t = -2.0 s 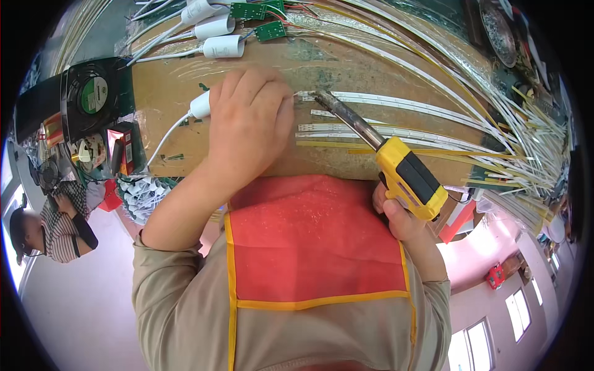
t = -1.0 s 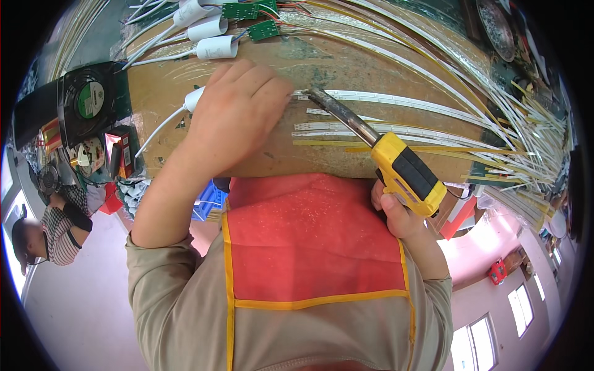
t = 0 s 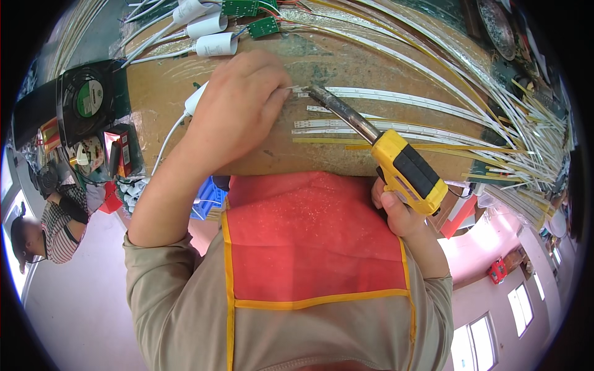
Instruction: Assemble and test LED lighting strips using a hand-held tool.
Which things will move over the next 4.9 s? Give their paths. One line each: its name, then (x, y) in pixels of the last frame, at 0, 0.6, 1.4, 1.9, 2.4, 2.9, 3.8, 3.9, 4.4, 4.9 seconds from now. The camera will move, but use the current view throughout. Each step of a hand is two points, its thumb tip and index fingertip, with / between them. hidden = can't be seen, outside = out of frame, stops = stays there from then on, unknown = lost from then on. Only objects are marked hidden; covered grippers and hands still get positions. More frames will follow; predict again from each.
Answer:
yellow soldering gun: (393, 155) (389, 155) (400, 158) (398, 160) (393, 157) (393, 158) (390, 158) (394, 158) (429, 161) (435, 159)
right hand: (377, 195)/(379, 164) (370, 197)/(374, 164) (380, 199)/(378, 194) (375, 200)/(377, 192) (373, 199)/(377, 170) (373, 198)/(377, 167) (372, 197)/(376, 185) (376, 199)/(378, 191) (399, 205)/(396, 177) (405, 197)/(401, 184)

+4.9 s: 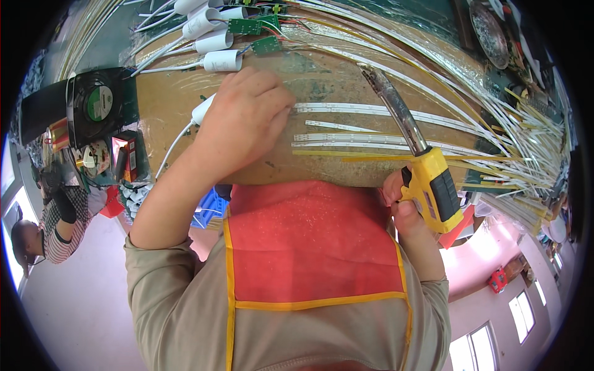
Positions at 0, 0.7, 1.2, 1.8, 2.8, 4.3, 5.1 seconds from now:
yellow soldering gun: (427, 169) (429, 164) (427, 166) (430, 164) (436, 163) (442, 161) (441, 160)
white socket with cord and driver board: (203, 110) (205, 95) (204, 97) stops
white socket with cord and driver board: hidden hidden outside outside hidden (246, 55) (238, 36)
long white LED strip: (381, 108) (390, 87) (406, 78) (384, 89) stops
left hand: (282, 107)/(287, 102) (277, 114)/(281, 100) (290, 24)/(291, 12) outside unknown
right hand: (398, 206)/(395, 193) (403, 203)/(397, 184) (402, 203)/(400, 171) (407, 203)/(403, 164) (410, 208)/(409, 151) (416, 204)/(412, 148) (416, 204)/(411, 147)

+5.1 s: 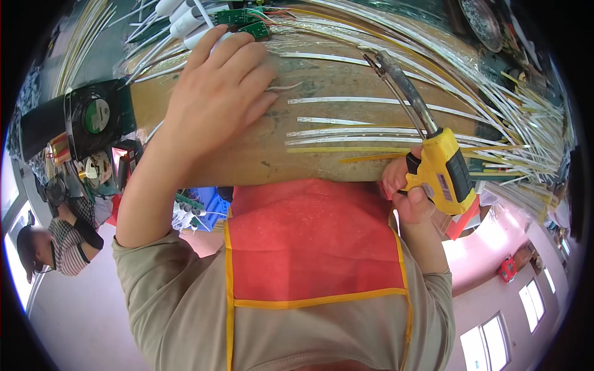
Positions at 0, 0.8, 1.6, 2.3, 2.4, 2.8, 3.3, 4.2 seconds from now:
yellow soldering gun: (439, 150) (440, 150) (441, 149) (439, 147) (439, 148) (395, 166) (382, 166) (380, 159)
white socket with cord and driver board: (223, 41) (209, 73) (210, 78) (216, 93) (215, 89) (214, 87) (214, 89) hidden
left hand: (262, 93)/(269, 68) (255, 122)/(253, 105) (248, 124)/(248, 112) (263, 134)/(273, 112) (263, 132)/(274, 109) (264, 119)/(280, 101) (269, 124)/(283, 100) unknown
right hand: (415, 196)/(408, 139) (415, 198)/(408, 140) (415, 196)/(408, 137) (413, 195)/(408, 138) (412, 196)/(407, 141) (377, 214)/(378, 195) (365, 211)/(368, 197) (364, 204)/(368, 179)

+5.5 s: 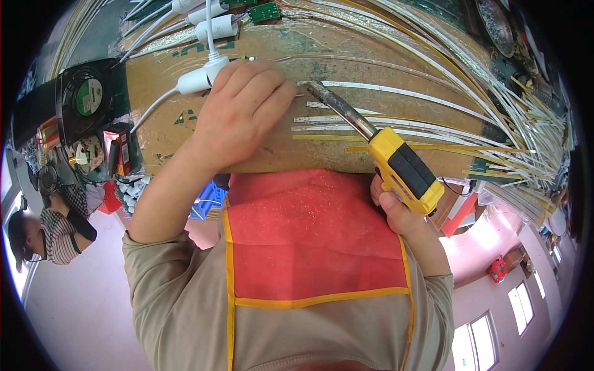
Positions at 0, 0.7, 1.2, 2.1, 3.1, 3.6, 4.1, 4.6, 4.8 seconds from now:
yellow soldering gun: (389, 151) (387, 152) (385, 153) (391, 155) (391, 154) (390, 155) (404, 155) (435, 139) (438, 139)
right hand: (372, 197)/(377, 173) (370, 196)/(374, 177) (369, 199)/(372, 179) (373, 200)/(376, 179) (372, 197)/(377, 171) (371, 197)/(375, 176) (379, 197)/(382, 184) (409, 184)/(409, 146) (417, 187)/(411, 134)

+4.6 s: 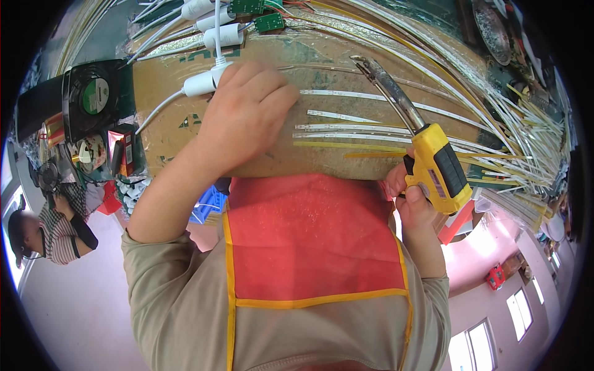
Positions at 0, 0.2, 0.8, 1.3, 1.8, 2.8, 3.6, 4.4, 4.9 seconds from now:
yellow soldering gun: (431, 147) (433, 146) (438, 146) (460, 146) (460, 149) (460, 148) (461, 147) (451, 153) (449, 150)
white socket with cord and driver board: (200, 84) (200, 84) (200, 84) (199, 60) stops
white socket with cord and driver board: (221, 72) (220, 72) (220, 72) (218, 41) (228, 61) stops
long white LED strip: (386, 98) (386, 98) (387, 99) (389, 65) (386, 79) stops
long white LED strip: (368, 120) (368, 120) (368, 120) (368, 120) (385, 113) (387, 116) (383, 117) (374, 111) (374, 111)
left hand: (279, 104)/(293, 93) (280, 103)/(292, 93) (280, 104)/(292, 93) (286, 58)/(295, 48) (311, 109)/(315, 99) (314, 108)/(314, 104) (317, 100)/(304, 112) outside unknown
right hand: (406, 190)/(406, 154) (412, 193)/(407, 142) (418, 192)/(409, 144) (437, 187)/(430, 134) (434, 194)/(427, 135) (434, 191)/(428, 135) (434, 189)/(428, 134) (424, 191)/(422, 140) (423, 189)/(422, 139)

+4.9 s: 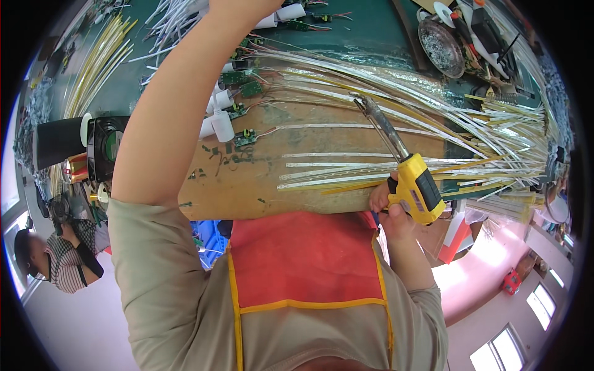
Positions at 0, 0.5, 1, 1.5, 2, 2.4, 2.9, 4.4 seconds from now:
yellow soldering gun: (412, 173) (416, 174) (402, 186) (368, 206) (364, 205) (362, 205) (370, 206) (367, 202)
white socket with cord and driver board: (265, 19) (234, 84) (210, 159) stops
right hand: (392, 211)/(389, 169) (393, 212)/(388, 168) (378, 224)/(374, 205) (354, 243)/(353, 218) (353, 241)/(353, 215) (351, 240)/(352, 220) (355, 237)/(360, 233) (353, 234)/(358, 228)

